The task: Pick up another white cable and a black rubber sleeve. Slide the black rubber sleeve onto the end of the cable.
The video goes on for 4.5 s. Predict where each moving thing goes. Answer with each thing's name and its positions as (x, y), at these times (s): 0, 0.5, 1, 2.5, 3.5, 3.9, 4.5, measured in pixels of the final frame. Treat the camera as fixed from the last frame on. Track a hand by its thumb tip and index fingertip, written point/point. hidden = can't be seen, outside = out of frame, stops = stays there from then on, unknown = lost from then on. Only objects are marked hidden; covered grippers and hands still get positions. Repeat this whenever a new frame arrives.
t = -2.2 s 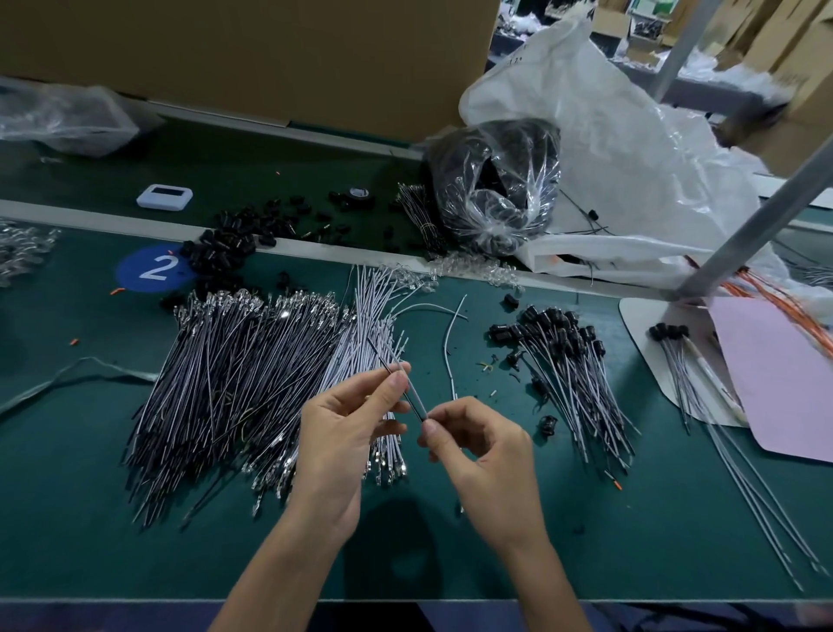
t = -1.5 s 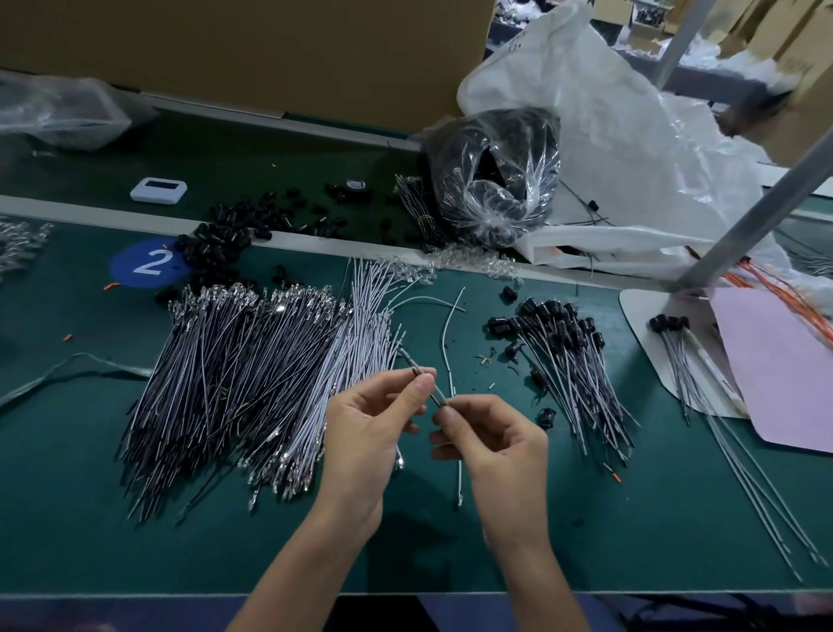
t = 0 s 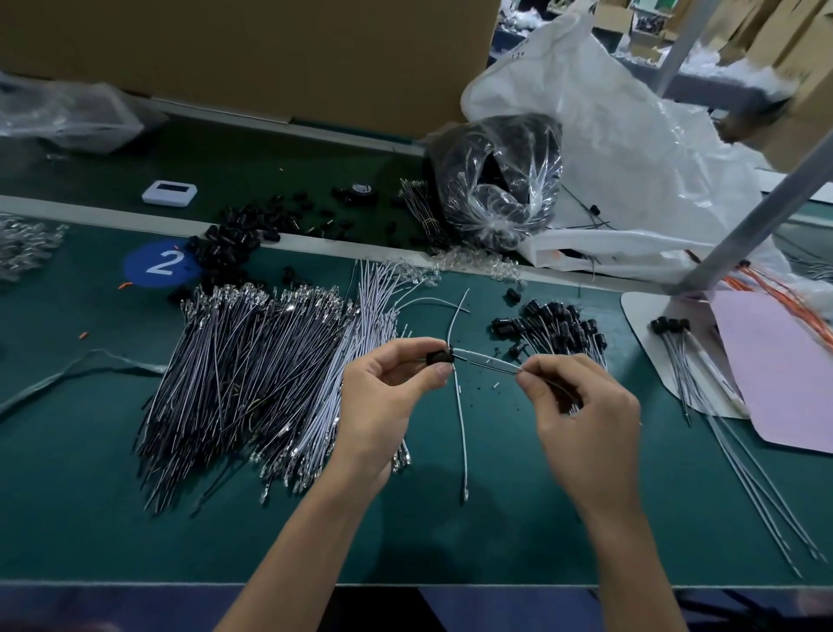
white and black cable pair: (515, 370) (506, 370) (492, 377) (476, 395) stops
black rubber sleeve: (440, 357) (454, 370) (462, 369) (421, 358) (437, 366) (456, 373) (459, 381)
left hand: (453, 373)/(452, 346) (464, 385)/(462, 356) (459, 379)/(455, 358) (410, 360)/(407, 344) (426, 363)/(422, 344) (445, 371)/(438, 347) (455, 369)/(465, 364)
right hand: (523, 375)/(518, 374) (501, 375)/(500, 372) (484, 379)/(485, 376) (486, 411)/(486, 407) (485, 399)/(485, 402) (479, 395)/(482, 392) (448, 391)/(459, 380)

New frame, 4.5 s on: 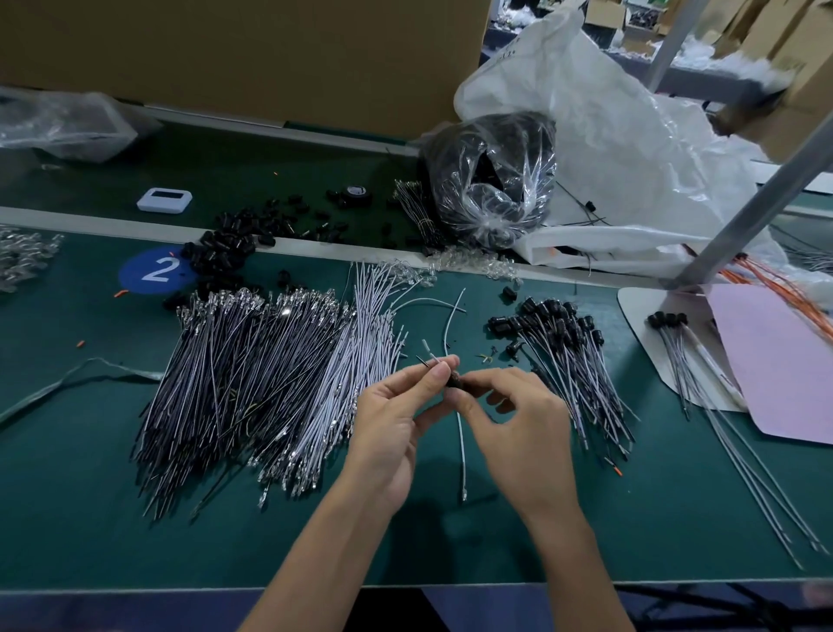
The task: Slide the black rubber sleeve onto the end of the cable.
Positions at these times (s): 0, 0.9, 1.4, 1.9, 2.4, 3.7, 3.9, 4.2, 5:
white and black cable pair: (475, 395) (519, 381) (456, 405) (462, 428) (458, 437) (453, 418) (459, 419) (446, 430) (428, 421)
black rubber sleeve: (454, 381) (526, 327) (440, 353) (441, 355) (439, 370) (429, 372) (431, 359) (424, 351) (409, 343)
left hand: (449, 369)/(460, 363) (388, 349)/(382, 327) (442, 366)/(450, 343) (454, 370)/(454, 351) (438, 354)/(438, 340) (425, 360)/(429, 344) (450, 377)/(433, 331) (440, 374)/(443, 349) (418, 359)/(424, 345)
right hand: (444, 391)/(454, 380) (528, 332)/(534, 313) (443, 386)/(452, 337) (443, 381)/(433, 391) (434, 389)/(427, 392) (431, 384)/(423, 382) (433, 379)/(425, 381) (425, 384)/(416, 389) (410, 393)/(400, 402)

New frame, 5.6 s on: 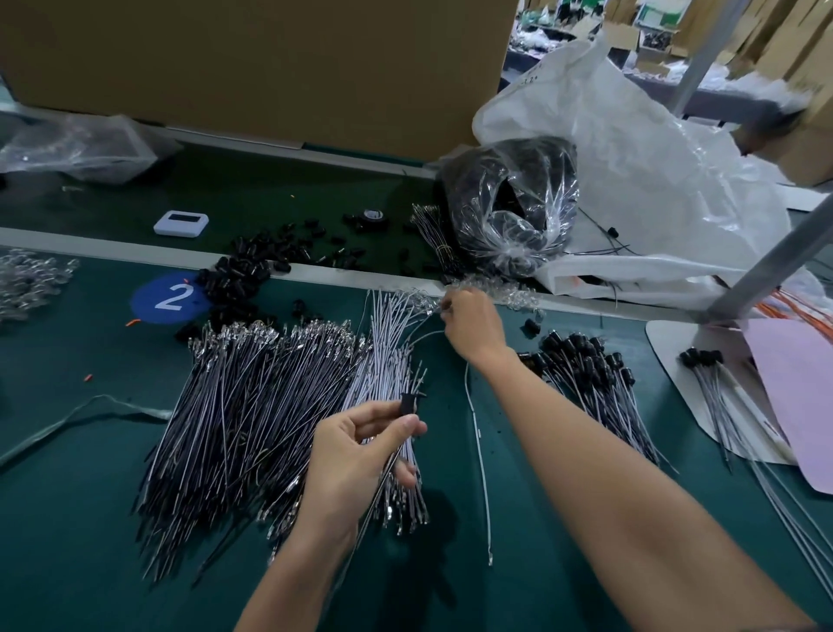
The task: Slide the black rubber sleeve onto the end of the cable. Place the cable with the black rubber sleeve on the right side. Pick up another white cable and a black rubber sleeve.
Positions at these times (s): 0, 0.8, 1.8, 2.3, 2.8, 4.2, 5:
white and black cable pair: (380, 485) (399, 473) (384, 451) (390, 445) (395, 448) (645, 450) (645, 450)
black rubber sleeve: (409, 404) (426, 393) (440, 404) (448, 395) (451, 408) hidden hidden
left hand: (412, 420)/(405, 407) (437, 413)/(431, 390) (435, 420)/(439, 398) (445, 408)/(453, 392) (448, 420)/(459, 398) (302, 395)/(304, 396) (374, 423)/(403, 403)
right hand: (452, 309)/(448, 307) (427, 377)/(432, 368) (447, 394)/(447, 392) (455, 385)/(460, 386) (455, 405)/(463, 407) (510, 396)/(505, 389) (539, 438)/(518, 422)

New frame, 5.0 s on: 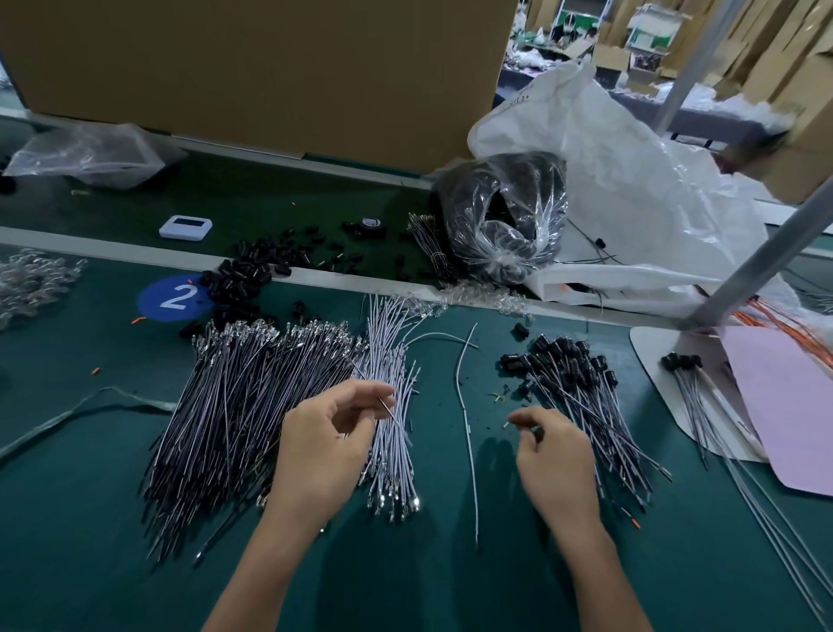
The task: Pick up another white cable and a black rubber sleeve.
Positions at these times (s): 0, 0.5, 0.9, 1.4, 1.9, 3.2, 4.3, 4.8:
black cable: (341, 430) (331, 421) (339, 384) (396, 403) (404, 411) (406, 424) (422, 427) (437, 429)
white cable: hidden (405, 424) (418, 419) (436, 409) (439, 407) (420, 411) (428, 421) (442, 424)
left hand: (370, 414)/(397, 393) (365, 400)/(380, 375) (366, 386)/(371, 357) (404, 385)/(406, 370) (410, 402)/(418, 390) (409, 423)/(419, 415) (421, 434)/(435, 434) (436, 442)/(450, 447)
right hand: (526, 433)/(507, 418) (392, 410)/(402, 422) (416, 404)/(419, 414) (428, 381)/(425, 380) (427, 394)/(429, 393) (474, 367)/(458, 382) (466, 359)/(460, 388) (479, 344)/(462, 370)

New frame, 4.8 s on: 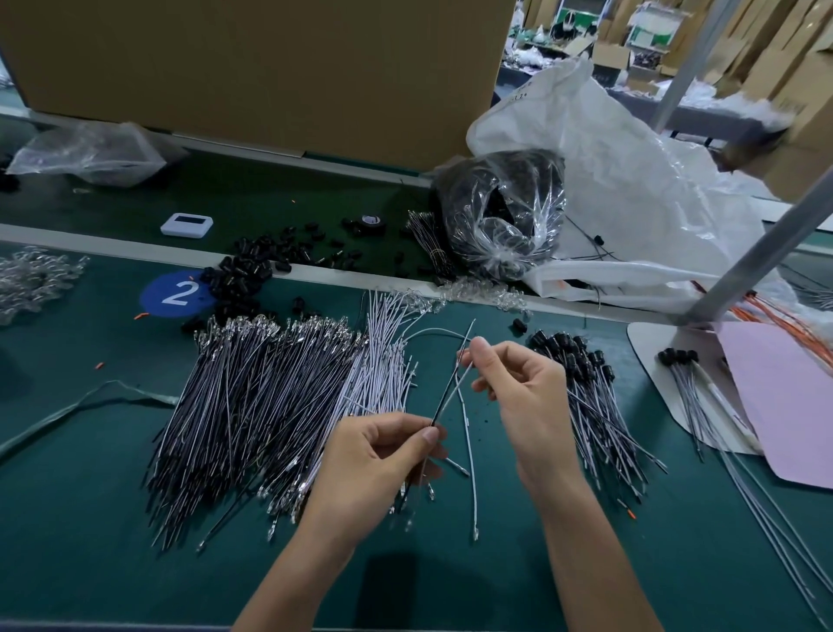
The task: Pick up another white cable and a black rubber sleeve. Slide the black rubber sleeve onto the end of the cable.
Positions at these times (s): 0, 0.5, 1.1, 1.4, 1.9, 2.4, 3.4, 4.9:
black cable: (435, 420) (440, 429) (442, 433) (441, 430) (458, 454) (566, 393) (547, 383) (527, 384)
white cable: (440, 414) (444, 424) (446, 426) (445, 426) (466, 444) (566, 390) (542, 379) (525, 380)
black rubber sleeve: hidden hidden hidden hidden hidden hidden (347, 275) (438, 347)
left hand: (434, 432)/(448, 437) (443, 437)/(452, 439) (447, 442)/(457, 445) (443, 434)/(457, 439) (472, 445)/(479, 455) (408, 363)/(416, 358) (358, 283)/(351, 266) (442, 354)/(442, 336)
right hand: (476, 337)/(460, 362) (470, 357)/(454, 357) (476, 356)/(458, 381) (488, 350)/(460, 354) (485, 419)/(464, 397) (527, 376)/(532, 370) (488, 360)/(491, 364) (481, 348)/(500, 360)

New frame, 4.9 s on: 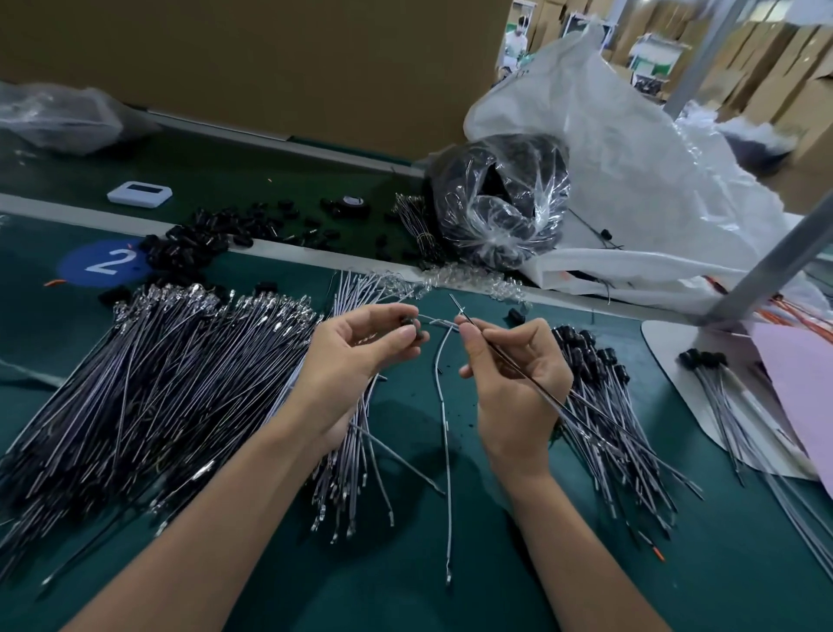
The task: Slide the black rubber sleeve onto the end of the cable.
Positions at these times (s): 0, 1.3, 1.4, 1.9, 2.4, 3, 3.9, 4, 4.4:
black rubber sleeve: (410, 326) (422, 338) (422, 338) (410, 337) (406, 334) (397, 332) (408, 325) (410, 326) (421, 338)
left hand: (415, 334)/(417, 312) (433, 356)/(426, 327) (432, 357)/(427, 329) (430, 341)/(439, 321) (431, 329)/(433, 315) (421, 331)/(424, 314) (424, 338)/(417, 314) (426, 341)/(420, 315) (438, 354)/(433, 326)
right hand: (465, 328)/(488, 341) (462, 329)/(474, 352) (461, 328)/(473, 352) (468, 328)/(481, 349) (455, 334)/(482, 357) (457, 331)/(479, 350) (462, 332)/(482, 350) (459, 333)/(478, 352) (451, 337)/(470, 356)

